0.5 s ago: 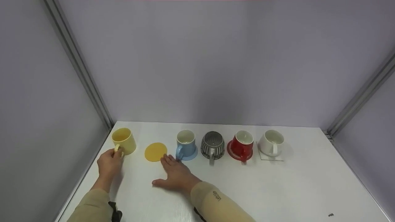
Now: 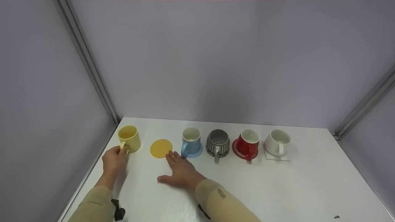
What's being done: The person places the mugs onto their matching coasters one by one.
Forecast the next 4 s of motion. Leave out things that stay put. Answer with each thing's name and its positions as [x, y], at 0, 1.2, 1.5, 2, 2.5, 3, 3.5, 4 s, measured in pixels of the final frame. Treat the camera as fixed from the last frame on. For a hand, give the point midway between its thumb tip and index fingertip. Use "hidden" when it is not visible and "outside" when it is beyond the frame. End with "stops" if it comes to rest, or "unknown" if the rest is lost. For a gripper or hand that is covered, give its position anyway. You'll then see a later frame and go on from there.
yellow mug: [130, 139] [144, 137] [148, 137] [156, 138] [160, 139] stops
left hand: [124, 149] [138, 145] [142, 146] [150, 146] [153, 147] stops

